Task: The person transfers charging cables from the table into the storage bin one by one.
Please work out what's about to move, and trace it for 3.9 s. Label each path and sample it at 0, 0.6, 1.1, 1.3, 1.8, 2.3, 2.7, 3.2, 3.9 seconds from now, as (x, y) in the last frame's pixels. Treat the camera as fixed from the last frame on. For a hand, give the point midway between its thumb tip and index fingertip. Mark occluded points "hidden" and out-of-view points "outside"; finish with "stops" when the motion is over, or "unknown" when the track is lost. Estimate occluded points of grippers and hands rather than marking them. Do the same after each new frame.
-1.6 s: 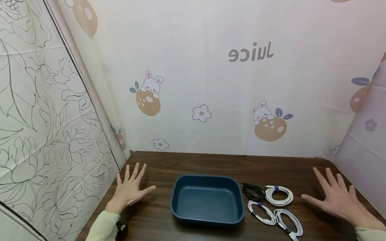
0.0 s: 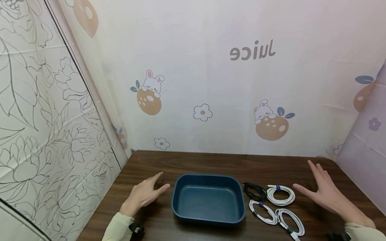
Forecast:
left hand: (170, 179) (175, 181) (176, 181) (177, 183) (178, 186) (179, 187) (181, 191) stops
right hand: (312, 172) (305, 170) (302, 172) (303, 173) (307, 173) (304, 174) (301, 176) (300, 178) (296, 186)

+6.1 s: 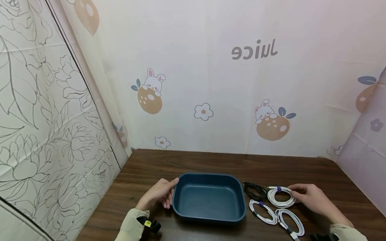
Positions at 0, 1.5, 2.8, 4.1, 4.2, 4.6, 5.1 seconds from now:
thick white coiled cable: (281, 197) (275, 181) (252, 174) (233, 173) (231, 173) (227, 173) (220, 173)
right hand: (297, 192) (290, 174) (265, 168) (246, 165) (245, 165) (241, 166) (233, 166)

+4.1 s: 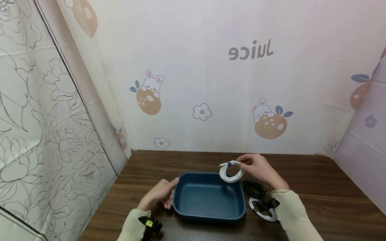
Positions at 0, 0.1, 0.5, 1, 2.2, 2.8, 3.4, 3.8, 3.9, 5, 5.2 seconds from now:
thick white coiled cable: (232, 171) (230, 172) (226, 172) (219, 172) (205, 178) (202, 181) (200, 187) (198, 187) (197, 188) (189, 197) (189, 197)
right hand: (245, 164) (244, 164) (239, 164) (232, 165) (218, 170) (213, 172) (210, 177) (207, 177) (206, 178) (197, 187) (197, 187)

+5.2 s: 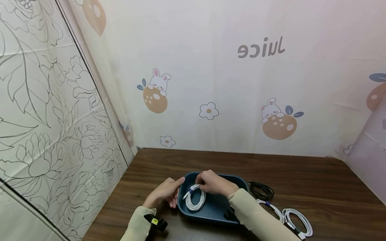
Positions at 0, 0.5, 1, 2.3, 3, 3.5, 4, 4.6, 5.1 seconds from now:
right hand: (203, 188) (201, 189) (201, 188) (227, 162) (252, 157) (263, 162) (268, 170) (268, 179) (269, 183)

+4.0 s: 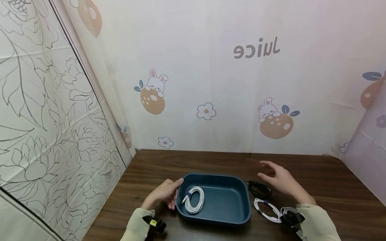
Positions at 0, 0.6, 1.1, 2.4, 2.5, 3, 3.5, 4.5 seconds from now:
black coiled cable: (260, 190) (260, 190) (260, 190) (257, 190) (258, 190) (259, 184) (257, 179) (242, 172)
right hand: (265, 169) (266, 178) (267, 182) (267, 187) (267, 187) (268, 182) (267, 177) (250, 169)

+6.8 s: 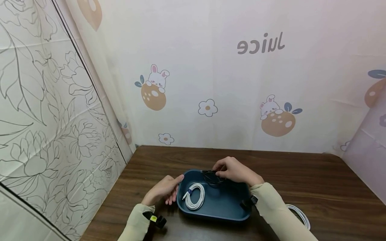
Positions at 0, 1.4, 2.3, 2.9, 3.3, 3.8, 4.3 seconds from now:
black coiled cable: (212, 179) (199, 187) (197, 191) stops
right hand: (221, 174) (208, 182) (205, 185) (204, 186) (204, 185) (206, 180) (213, 172)

